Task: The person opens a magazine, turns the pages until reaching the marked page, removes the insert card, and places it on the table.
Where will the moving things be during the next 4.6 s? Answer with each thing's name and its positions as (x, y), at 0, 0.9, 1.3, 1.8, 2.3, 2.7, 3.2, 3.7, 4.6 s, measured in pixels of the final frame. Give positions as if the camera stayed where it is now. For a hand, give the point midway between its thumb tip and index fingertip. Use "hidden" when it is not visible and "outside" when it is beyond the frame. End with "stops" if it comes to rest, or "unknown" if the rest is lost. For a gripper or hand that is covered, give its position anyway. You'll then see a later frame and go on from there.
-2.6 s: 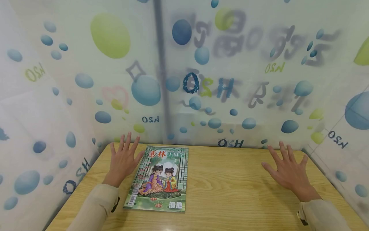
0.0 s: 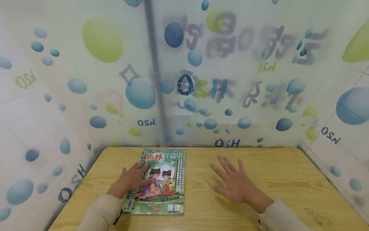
illustrated magazine with green cover: (158, 180) (171, 182) (178, 183) (186, 184) (193, 184) (199, 185) (208, 186) stops
left hand: (149, 172) (161, 173) (168, 173) (175, 174) (181, 177) (185, 183) (190, 188) (193, 187) (208, 206)
right hand: (209, 174) (197, 186) (195, 191) (199, 202) (209, 203) unknown

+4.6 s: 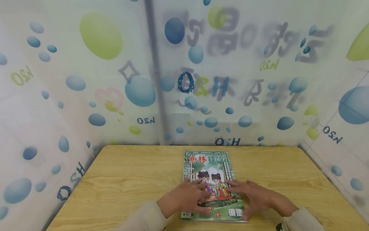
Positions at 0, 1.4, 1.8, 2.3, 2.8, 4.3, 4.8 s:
illustrated magazine with green cover: (210, 184) (211, 184) (211, 184) (211, 184) (209, 185) (192, 183) (191, 183)
left hand: (208, 205) (213, 203) (215, 200) (206, 198) (194, 193) (187, 193) (188, 189)
right hand: (229, 203) (232, 191) (238, 180) (229, 198) (227, 201) stops

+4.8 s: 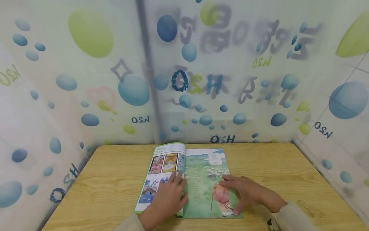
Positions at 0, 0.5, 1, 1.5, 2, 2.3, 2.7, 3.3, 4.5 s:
left hand: (184, 187) (183, 187) (186, 190) (189, 196) (188, 194) (189, 191) (192, 186) (189, 196) (184, 193)
right hand: (222, 198) (222, 198) (221, 196) (220, 192) (221, 189) (226, 179) (226, 185) unknown

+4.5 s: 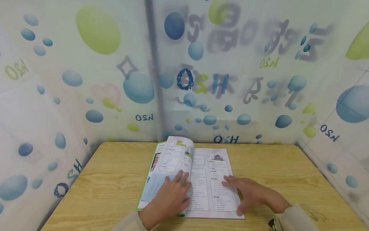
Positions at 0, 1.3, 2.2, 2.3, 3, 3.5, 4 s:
left hand: (186, 192) (187, 190) (192, 194) (194, 192) (198, 196) (193, 198) (191, 193)
right hand: (225, 198) (224, 196) (223, 185) (225, 179) (226, 171) (224, 197) (224, 197)

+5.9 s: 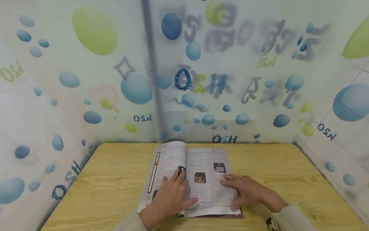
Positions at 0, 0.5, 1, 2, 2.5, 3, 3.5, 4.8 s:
left hand: (188, 191) (191, 196) (190, 194) (202, 200) (193, 199) (189, 199) (187, 193) (184, 189)
right hand: (222, 195) (220, 191) (221, 187) (226, 164) (223, 185) (223, 198) stops

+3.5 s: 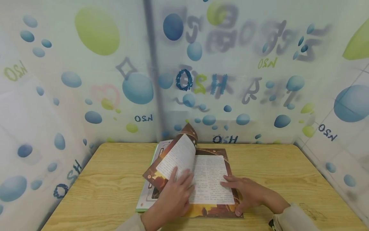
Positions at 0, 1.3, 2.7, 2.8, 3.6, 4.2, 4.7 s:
left hand: (188, 192) (185, 188) (194, 199) (195, 197) (200, 195) (193, 194) (190, 192)
right hand: (224, 198) (224, 197) (221, 177) (221, 176) (223, 167) (219, 190) (218, 190)

